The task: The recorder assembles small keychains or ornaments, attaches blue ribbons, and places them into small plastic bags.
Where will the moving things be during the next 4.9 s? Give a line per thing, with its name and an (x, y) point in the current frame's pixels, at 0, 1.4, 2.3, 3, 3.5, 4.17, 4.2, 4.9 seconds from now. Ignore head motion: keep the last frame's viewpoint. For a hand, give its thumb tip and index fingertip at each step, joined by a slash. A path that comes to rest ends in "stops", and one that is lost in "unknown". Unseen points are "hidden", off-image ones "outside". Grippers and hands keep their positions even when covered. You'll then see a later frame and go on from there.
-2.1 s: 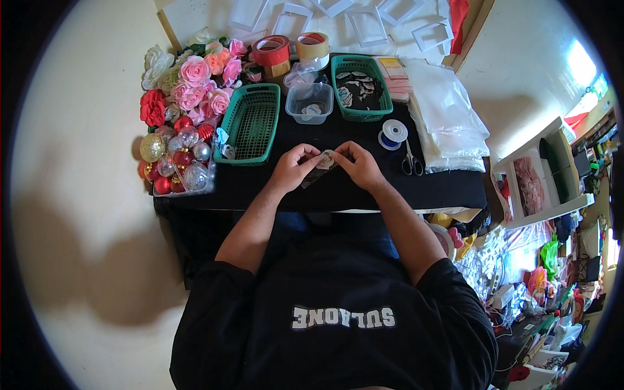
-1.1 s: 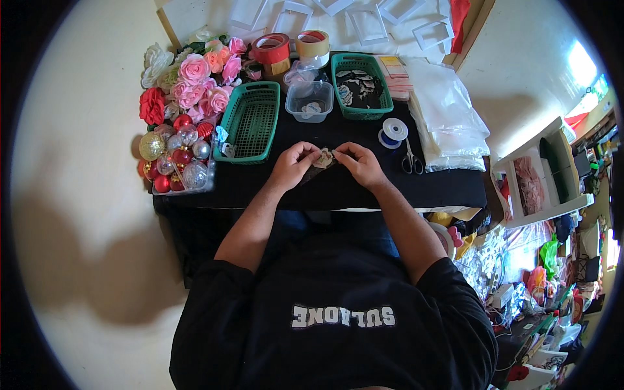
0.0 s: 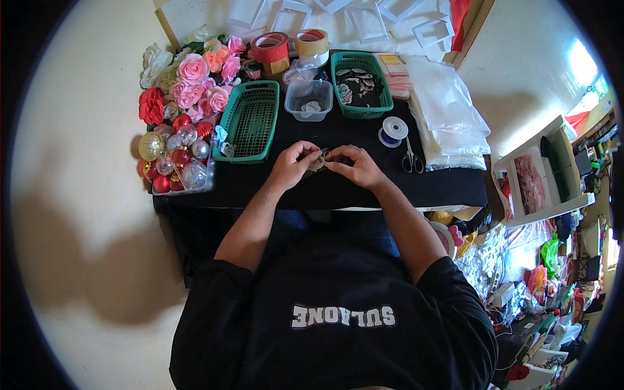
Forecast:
small clear plastic bag: (317, 166) (319, 160) (320, 157) (329, 154) (328, 159) (315, 146) stops
left hand: (318, 154)/(318, 151) (316, 154)/(317, 147) (314, 155)/(316, 147) (321, 159)/(317, 149) (321, 163)/(321, 159) (340, 162)/(339, 156) (349, 164)/(347, 156) (386, 152)/(383, 147)
right hand: (331, 167)/(330, 160) (329, 167)/(328, 156) (334, 156)/(336, 153) (340, 148)/(344, 140) (339, 152)/(341, 144) (406, 163)/(411, 158) (406, 165)/(412, 160) (404, 171)/(414, 163)

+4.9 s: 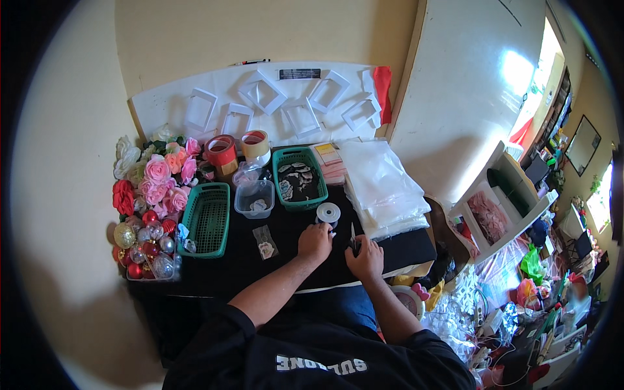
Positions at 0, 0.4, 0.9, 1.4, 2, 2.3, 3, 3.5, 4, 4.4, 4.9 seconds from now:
black-handled scissors: (354, 240) (356, 240) (349, 249) (325, 259) (317, 255) (317, 256) (318, 256) (318, 256) (344, 241) (347, 231) (349, 236)
left hand: (331, 235)/(328, 232) (312, 250)/(310, 248) (307, 251)/(305, 249) (303, 248)/(301, 244) stops
right hand: (349, 249)/(358, 240) (350, 247)/(359, 235) (350, 252)/(347, 246) (327, 257)/(322, 262) (317, 256)/(316, 258) (316, 257)/(316, 258) (315, 257)/(316, 257) (313, 258)/(315, 259) (336, 247)/(349, 243) (345, 241)/(347, 237) (310, 233)/(317, 221)

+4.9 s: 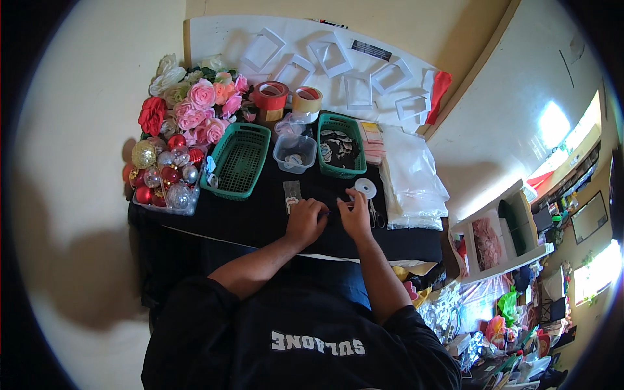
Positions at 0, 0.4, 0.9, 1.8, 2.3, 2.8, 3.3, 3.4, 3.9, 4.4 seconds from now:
left hand: (326, 216)/(324, 211) (323, 216)/(320, 207) (322, 213)/(319, 206) (293, 157)/(287, 148) (291, 163)/(285, 153) (291, 156)/(284, 152) (286, 151)/(280, 153) (285, 146)/(280, 149) (289, 159)/(283, 161) (294, 163)/(286, 162)
right hand: (337, 201)/(346, 192) (321, 209)/(326, 205) (323, 209)/(330, 205) (324, 207)/(329, 209) stops

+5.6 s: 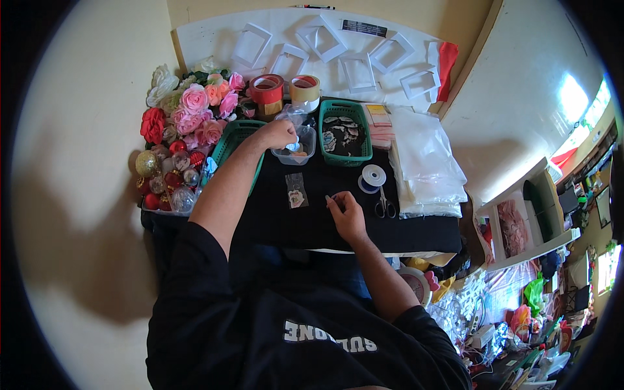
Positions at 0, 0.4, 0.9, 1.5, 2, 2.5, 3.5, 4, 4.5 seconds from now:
short piece of blue ribbon: (330, 198) (331, 197) (306, 209) (297, 210) (298, 207) (300, 207) (298, 209) hidden hidden
light blue paper tag: (293, 146) (306, 179) (296, 206) (297, 205) (298, 207) (298, 207) (297, 211) (300, 212) (304, 215)
left hand: (298, 140)/(292, 139) (305, 176)/(307, 172) (296, 205)/(297, 203) (296, 208)/(298, 204) (296, 208)/(299, 204) (296, 207)/(298, 204) (297, 213)/(300, 205) (298, 214)/(299, 203) (302, 217)/(304, 208)
right hand: (328, 200)/(334, 201) (330, 199)/(335, 200) (310, 213)/(314, 210) (299, 220)/(301, 215) (300, 218)/(304, 214) (300, 218)/(305, 214) (299, 216)/(302, 208) (300, 215)/(303, 209) (307, 207)/(313, 207)

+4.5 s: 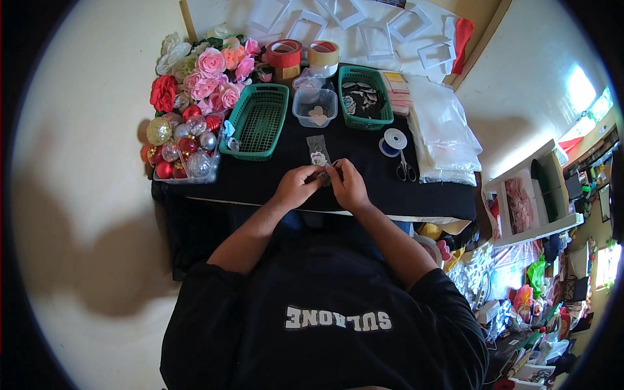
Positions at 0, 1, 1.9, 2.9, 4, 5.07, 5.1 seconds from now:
small clear plastic bag: (318, 151) (318, 151) (330, 153) (326, 159) stops
flat beige printed ornament: (318, 158) (318, 158) (324, 165) (321, 171) stops
short piece of blue ribbon: hidden (345, 151) (331, 158) stops
light blue paper tag: (326, 177) (339, 169) (347, 167) stops
left hand: (323, 180)/(325, 171) (317, 163)/(312, 154) (325, 159)/(322, 154) (319, 157)/(321, 158) (322, 159)/(324, 159) stops
right hand: (329, 170)/(335, 170) (339, 161)/(343, 160) (336, 162)/(336, 159) (334, 162)/(339, 158) (334, 164)/(338, 168) stops

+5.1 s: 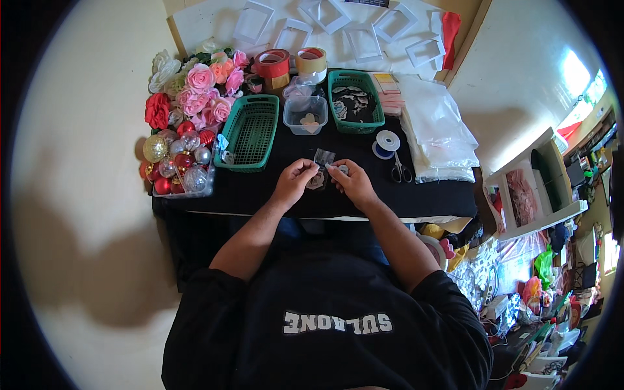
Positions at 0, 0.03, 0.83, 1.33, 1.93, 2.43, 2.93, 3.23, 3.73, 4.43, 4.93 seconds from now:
small clear plastic bag: (321, 168) (321, 167) (319, 173) (321, 175) (323, 178) (323, 179) stops

